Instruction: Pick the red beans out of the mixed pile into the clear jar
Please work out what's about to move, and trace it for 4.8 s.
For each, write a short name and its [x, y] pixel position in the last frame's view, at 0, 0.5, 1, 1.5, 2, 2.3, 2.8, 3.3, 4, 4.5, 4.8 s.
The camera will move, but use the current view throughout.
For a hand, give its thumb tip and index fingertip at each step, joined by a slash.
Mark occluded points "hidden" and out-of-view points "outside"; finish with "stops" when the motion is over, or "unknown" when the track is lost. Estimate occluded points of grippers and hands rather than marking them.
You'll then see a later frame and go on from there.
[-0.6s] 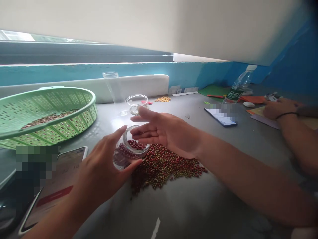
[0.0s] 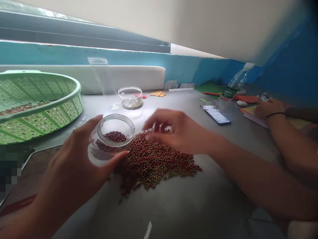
clear plastic jar: [111, 138] [115, 141] [114, 141] [117, 142] [123, 146] [118, 142] stops
left hand: [122, 152]/[98, 118] [126, 155]/[104, 120] [126, 156]/[104, 121] [127, 158]/[106, 121] [132, 159]/[116, 124] [128, 157]/[108, 121] [128, 157]/[108, 122] [128, 157]/[109, 122] stops
right hand: [147, 142]/[141, 134] [155, 153]/[150, 156] [147, 143]/[145, 146] [149, 147]/[145, 141] [137, 141]/[134, 138] [166, 171]/[156, 165] [148, 154]/[143, 153] [147, 149]/[143, 149] [146, 143]/[144, 147] [148, 148]/[141, 146] [147, 149]/[142, 146]

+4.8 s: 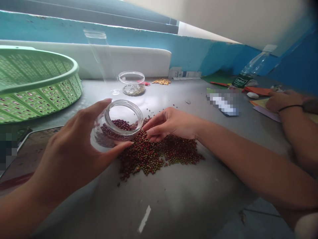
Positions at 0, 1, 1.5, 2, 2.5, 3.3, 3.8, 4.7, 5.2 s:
clear plastic jar: [117, 125] [111, 121] [116, 123] [115, 123] [115, 124] [118, 126] [120, 126] [127, 131] [110, 118]
left hand: [128, 142]/[107, 100] [125, 139]/[98, 96] [127, 141]/[103, 98] [126, 140]/[102, 99] [126, 141]/[103, 99] [128, 142]/[107, 100] [130, 144]/[109, 101] [137, 151]/[117, 104] [126, 138]/[94, 93]
right hand: [147, 134]/[142, 131] [154, 125]/[148, 125] [155, 138]/[148, 138] [148, 128]/[146, 131] [150, 133]/[145, 128] [148, 130]/[145, 125] [148, 105]/[149, 102] [133, 126]/[121, 118] [156, 141]/[152, 136]

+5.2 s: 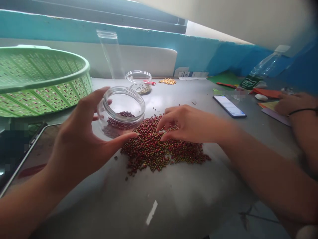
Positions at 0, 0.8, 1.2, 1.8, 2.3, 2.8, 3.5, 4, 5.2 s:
clear plastic jar: [121, 114] [122, 116] [122, 117] [128, 122] [129, 123] [130, 124] [133, 124] [141, 123] [123, 117]
left hand: [135, 134]/[107, 90] [134, 135]/[109, 94] [134, 136]/[110, 94] [137, 140]/[118, 97] [137, 141]/[121, 98] [136, 140]/[121, 100] [137, 138]/[126, 100] [145, 137]/[133, 99] [134, 135]/[112, 93]
right hand: [163, 139]/[159, 134] [155, 124]/[151, 128] [156, 126]/[151, 128] [155, 125]/[151, 123] [155, 128]/[152, 123] [155, 127]/[152, 122] [180, 78]/[165, 88] [176, 74]/[144, 66] [147, 153]/[140, 156]

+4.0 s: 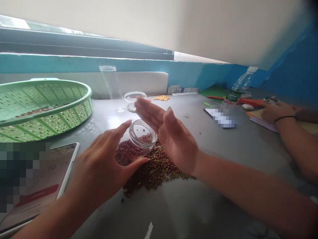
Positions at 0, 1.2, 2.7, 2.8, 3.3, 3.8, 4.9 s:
clear plastic jar: [136, 142] [120, 138] [121, 139] stops
left hand: [140, 155]/[129, 122] [130, 153]/[110, 119] [131, 155]/[113, 120] stops
right hand: [157, 109]/[136, 99] [143, 170]/[136, 174] [148, 157]/[145, 152] [149, 157]/[144, 153] [153, 159]/[139, 153] [155, 159]/[140, 154] [148, 147]/[140, 147]

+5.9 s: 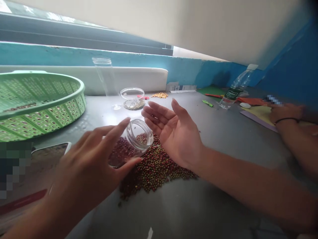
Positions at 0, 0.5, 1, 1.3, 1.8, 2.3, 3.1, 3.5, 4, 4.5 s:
clear plastic jar: [131, 143] [119, 140] [121, 141] [119, 140] [118, 139] [119, 140] [122, 142] [126, 148] [118, 139] [119, 140]
left hand: [134, 155]/[127, 121] [129, 153]/[110, 116] [129, 155]/[112, 120] [129, 155]/[112, 119] [129, 156]/[109, 118] [129, 155]/[110, 118] [129, 156]/[114, 120] [133, 160]/[125, 125] [129, 155]/[110, 118] [130, 157]/[111, 119]
right hand: [171, 100]/[150, 104] [159, 114]/[145, 110] [151, 160]/[144, 164] [151, 153]/[142, 153] [152, 147]/[140, 148] [151, 151]/[139, 148] [148, 135]/[144, 129] [139, 139]/[137, 135] [166, 159]/[160, 152] [156, 159]/[150, 160]

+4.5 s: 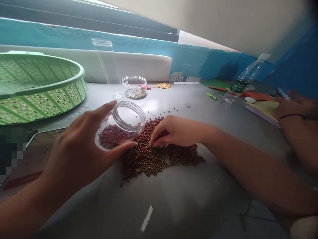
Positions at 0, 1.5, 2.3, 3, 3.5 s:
right hand: [157, 146]/[151, 147] [155, 145]/[141, 139] [149, 143]/[148, 142] [147, 137]/[141, 138] [148, 143]/[144, 138]

